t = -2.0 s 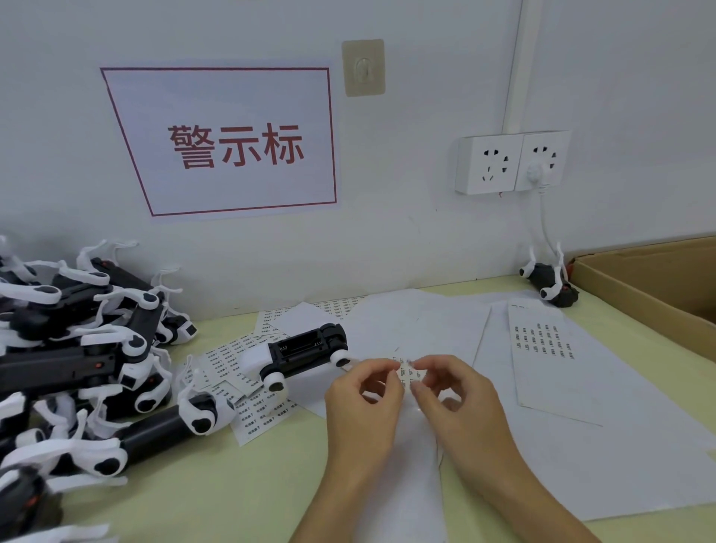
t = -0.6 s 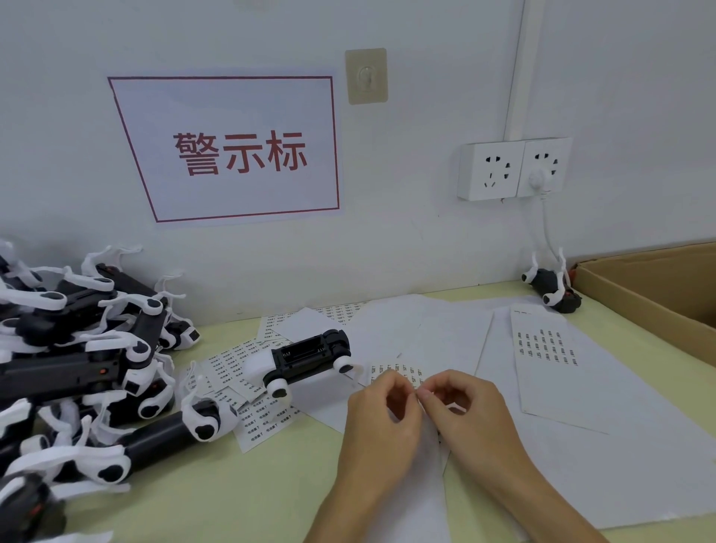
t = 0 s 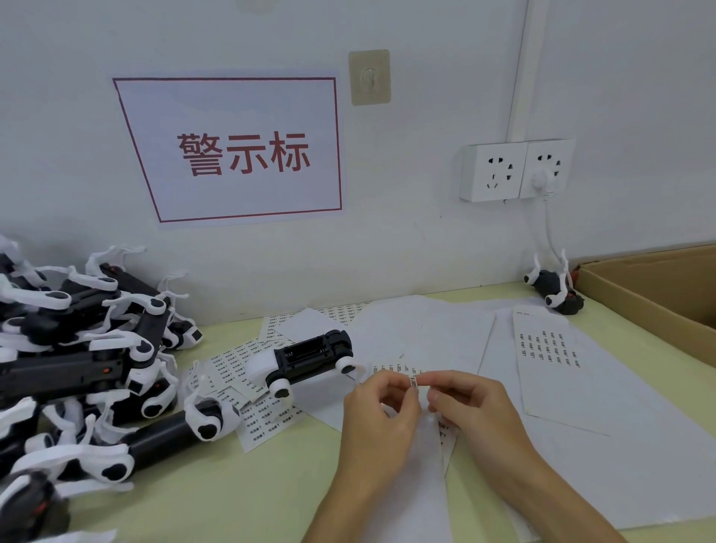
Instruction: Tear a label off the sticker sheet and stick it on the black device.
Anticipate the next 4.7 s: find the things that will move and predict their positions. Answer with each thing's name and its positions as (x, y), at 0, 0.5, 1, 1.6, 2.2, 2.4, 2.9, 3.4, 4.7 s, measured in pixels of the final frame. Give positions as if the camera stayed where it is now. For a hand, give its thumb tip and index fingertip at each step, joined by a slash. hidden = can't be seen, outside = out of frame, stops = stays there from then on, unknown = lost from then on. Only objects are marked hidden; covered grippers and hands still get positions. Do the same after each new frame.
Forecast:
black and white robot dog toy: (307, 358) (307, 358) (307, 358) (307, 358) (307, 358) (307, 358) (307, 358) (298, 356) (336, 392)
long white sticker sheet: (416, 470) (416, 469) (419, 469) (421, 467) (422, 465) (423, 465) (395, 455) stops
small white label: (414, 382) (416, 382) (420, 387) (418, 389) (418, 388) (417, 389) (423, 388) (423, 390) (416, 401)
left hand: (411, 388)/(420, 390) (411, 387)/(417, 394) (422, 392)/(423, 402) (412, 392)/(420, 394) (408, 389)/(414, 402) (411, 391)/(414, 403) (384, 379)/(393, 378) (300, 359)/(300, 330) (365, 389)/(344, 330)
right hand: (427, 395)/(411, 382) (431, 392)/(417, 383) (429, 391)/(419, 386) (421, 395)/(414, 398) (422, 391)/(415, 388) (421, 393)/(416, 395) (427, 390)/(424, 401) (426, 392)/(424, 404) (419, 402)/(417, 417)

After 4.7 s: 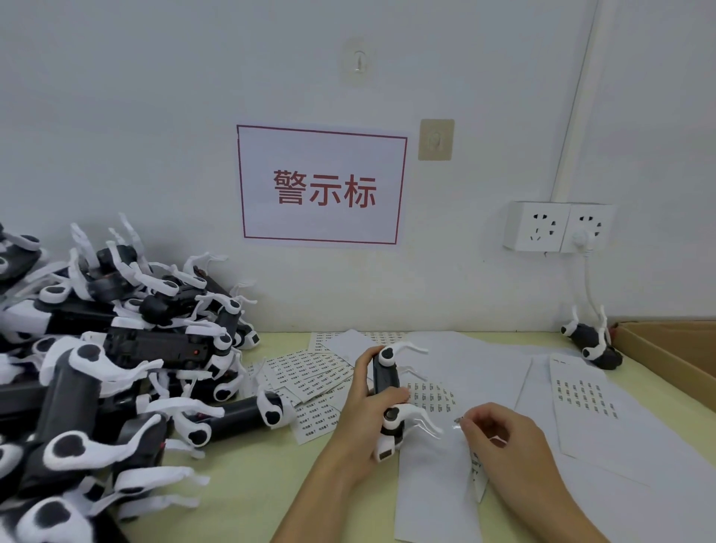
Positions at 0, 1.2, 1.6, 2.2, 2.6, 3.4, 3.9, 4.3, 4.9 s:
small white label: (458, 421) (411, 358) (414, 379) (412, 382) (408, 381) (406, 379) (404, 379) hidden hidden
left hand: (413, 401)/(396, 348) (425, 407)/(413, 358) (422, 409)/(412, 357) (421, 407)/(416, 356) (416, 404)/(412, 356) (420, 389)/(413, 355) (416, 387)/(412, 355) stops
right hand: (460, 423)/(459, 435) (411, 354)/(412, 358) (416, 376)/(418, 387) (414, 375)/(411, 385) (412, 377)/(408, 387) (410, 376)/(405, 389) (410, 377)/(406, 389) (409, 376)/(404, 384) (405, 375)/(403, 377)

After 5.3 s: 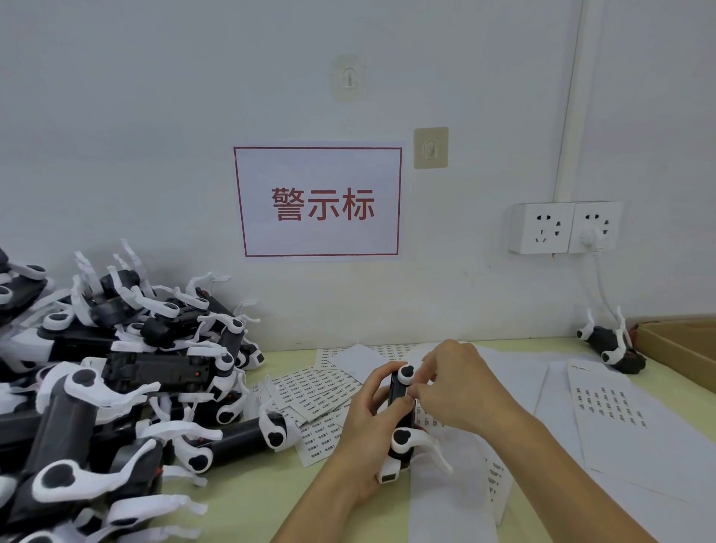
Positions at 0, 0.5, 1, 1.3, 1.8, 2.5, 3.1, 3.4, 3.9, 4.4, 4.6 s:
black and white robot dog toy: (402, 418) (402, 418) (401, 419) (400, 418) (399, 417) (397, 417) (397, 415) (394, 415) (410, 422) (414, 370) (408, 373)
small white label: hidden (409, 394) (409, 393) (408, 393) hidden hidden (406, 392) (400, 388) (424, 402) (429, 359) (417, 369)
left hand: (417, 404)/(413, 366) (417, 406)/(413, 365) (417, 406)/(413, 365) (419, 409)/(413, 364) (416, 394)/(410, 365) (411, 395)/(410, 364) (405, 406)/(412, 363) (399, 404)/(400, 366) (411, 412)/(420, 383) (403, 378)/(395, 369) (381, 369)/(393, 374)
right hand: (414, 387)/(413, 390) (413, 380)/(420, 388) (410, 390)/(419, 396) (417, 388)/(415, 390) (404, 390)/(419, 397) (406, 393)/(414, 394) (412, 381)/(419, 395) (404, 348)/(408, 368) (406, 363)/(396, 373) (432, 321)/(422, 331) (416, 342)/(424, 355)

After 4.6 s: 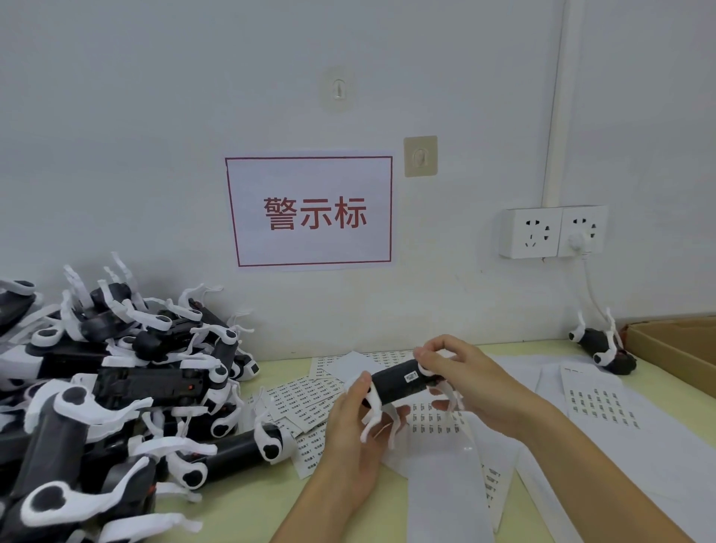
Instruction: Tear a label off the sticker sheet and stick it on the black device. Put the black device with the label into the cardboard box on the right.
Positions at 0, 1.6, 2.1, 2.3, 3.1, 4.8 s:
black and white robot dog toy: (403, 381) outside outside outside outside hidden
small white label: (412, 376) outside hidden hidden hidden hidden
left hand: (376, 377)/(388, 382) (659, 454)/(659, 444) outside outside outside (447, 418)/(443, 381)
right hand: (410, 349)/(418, 362) outside outside outside outside (710, 479)/(682, 448)

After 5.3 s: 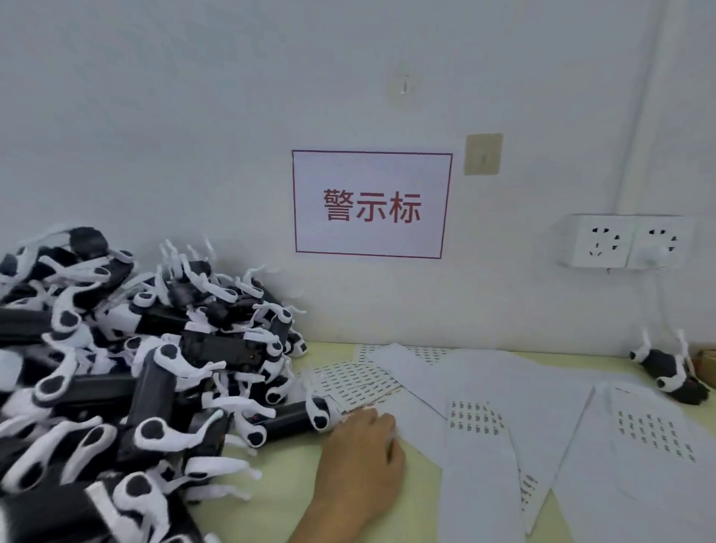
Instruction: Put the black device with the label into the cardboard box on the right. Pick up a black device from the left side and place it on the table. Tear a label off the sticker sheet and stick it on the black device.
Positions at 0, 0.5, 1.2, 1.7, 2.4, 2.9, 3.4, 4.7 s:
black and white robot dog toy: (286, 421) (286, 421) (347, 394) (355, 399) (341, 396) (353, 398) stops
long white sticker sheet: (479, 479) (479, 479) (479, 479) (479, 479) (479, 479) (457, 488) (463, 488) (465, 492)

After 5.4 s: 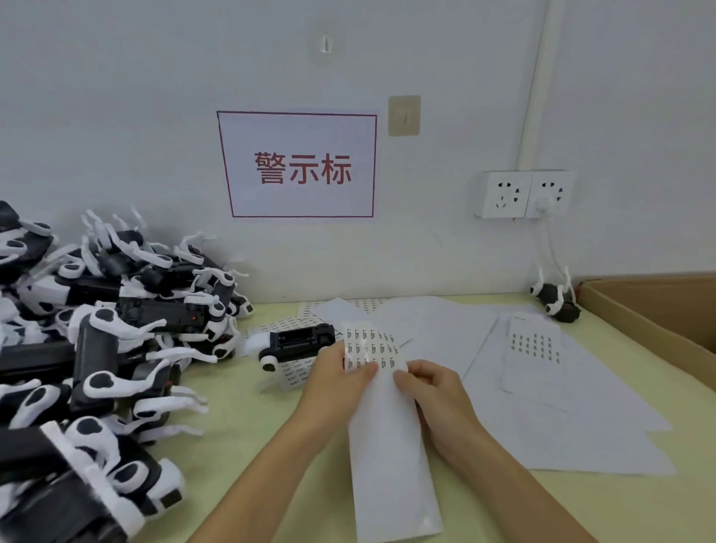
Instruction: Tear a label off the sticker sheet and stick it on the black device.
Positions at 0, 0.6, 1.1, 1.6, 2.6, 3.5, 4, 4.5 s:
long white sticker sheet: (386, 423) (365, 446) (366, 447) (366, 456) (367, 457) (400, 459) (397, 467) (397, 467)
small white label: hidden hidden hidden hidden (370, 381) (351, 372) (347, 371) (358, 369)
left hand: (373, 362)/(382, 350) (359, 383)/(366, 364) (362, 376)/(356, 363) (368, 382)/(374, 386) (364, 380)/(369, 388) (347, 372)/(354, 378) (340, 372)/(346, 379) (352, 370)/(364, 371)
right hand: (392, 374)/(386, 378) (377, 387)/(375, 393) (380, 384)/(373, 389) (377, 386)/(367, 393) (379, 384)/(372, 385) (399, 380)/(391, 386) (374, 387)/(355, 376) (364, 395)/(343, 369)

